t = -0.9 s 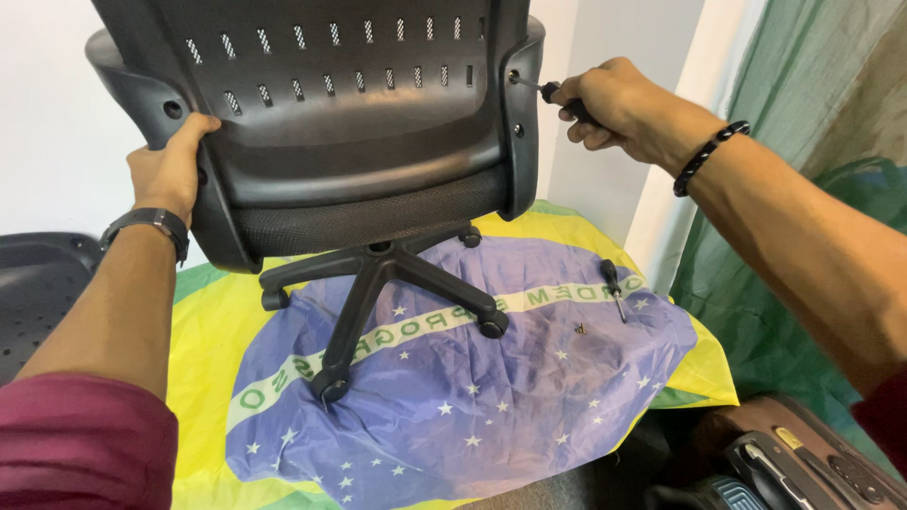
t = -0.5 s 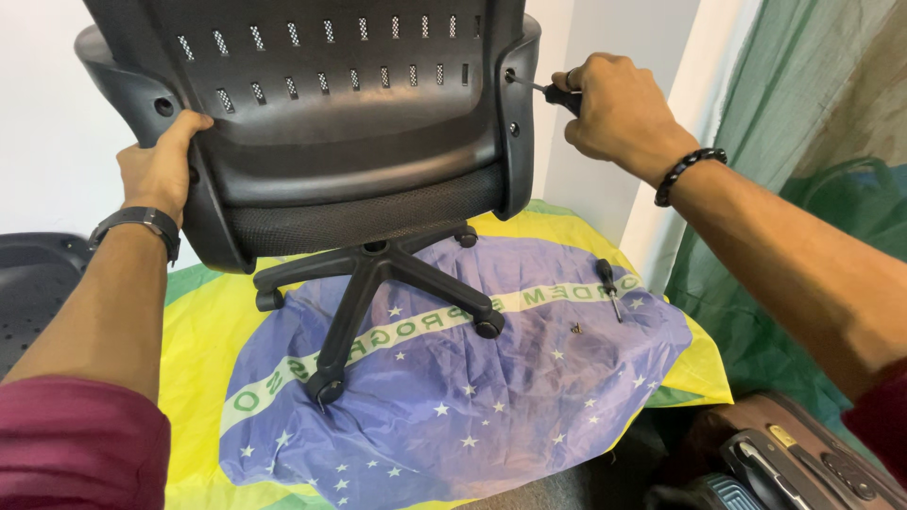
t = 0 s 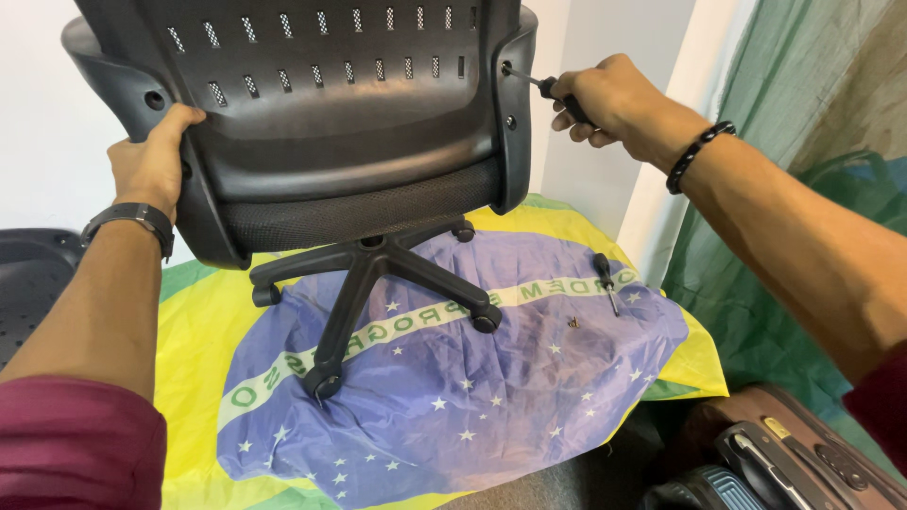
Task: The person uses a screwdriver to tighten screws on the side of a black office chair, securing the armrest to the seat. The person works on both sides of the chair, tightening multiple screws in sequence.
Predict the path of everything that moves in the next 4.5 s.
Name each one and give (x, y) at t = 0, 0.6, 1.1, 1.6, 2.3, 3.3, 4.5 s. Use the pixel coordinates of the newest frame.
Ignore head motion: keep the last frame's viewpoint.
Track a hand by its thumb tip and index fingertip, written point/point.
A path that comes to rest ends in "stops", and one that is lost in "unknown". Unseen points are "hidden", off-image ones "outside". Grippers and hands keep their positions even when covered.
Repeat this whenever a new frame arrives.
left hand: (196, 114)/(149, 144) (196, 117)/(145, 148) (199, 119)/(152, 149) (200, 120)/(163, 146) (202, 120)/(163, 148) (206, 118)/(181, 143) (209, 114)/(168, 139)
right hand: (560, 85)/(558, 104) (564, 83)/(556, 97) (555, 96)/(560, 75) (551, 67)/(553, 82) (564, 71)/(557, 98) (552, 81)/(551, 97) (573, 95)/(561, 80)

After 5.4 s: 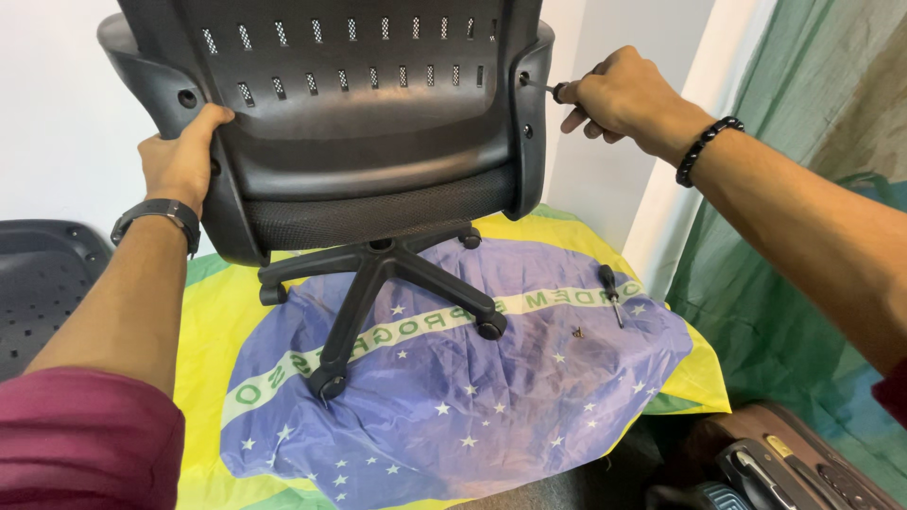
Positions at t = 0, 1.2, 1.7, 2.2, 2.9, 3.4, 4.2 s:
left hand: (226, 114)/(202, 137) (224, 115)/(191, 141) (225, 113)/(181, 139) (226, 114)/(208, 136) (217, 114)/(208, 132) (218, 115)/(203, 135) (217, 116)/(186, 140)
right hand: (566, 89)/(573, 109) (567, 108)/(571, 107) (561, 102)/(568, 112) (564, 94)/(576, 112) stops

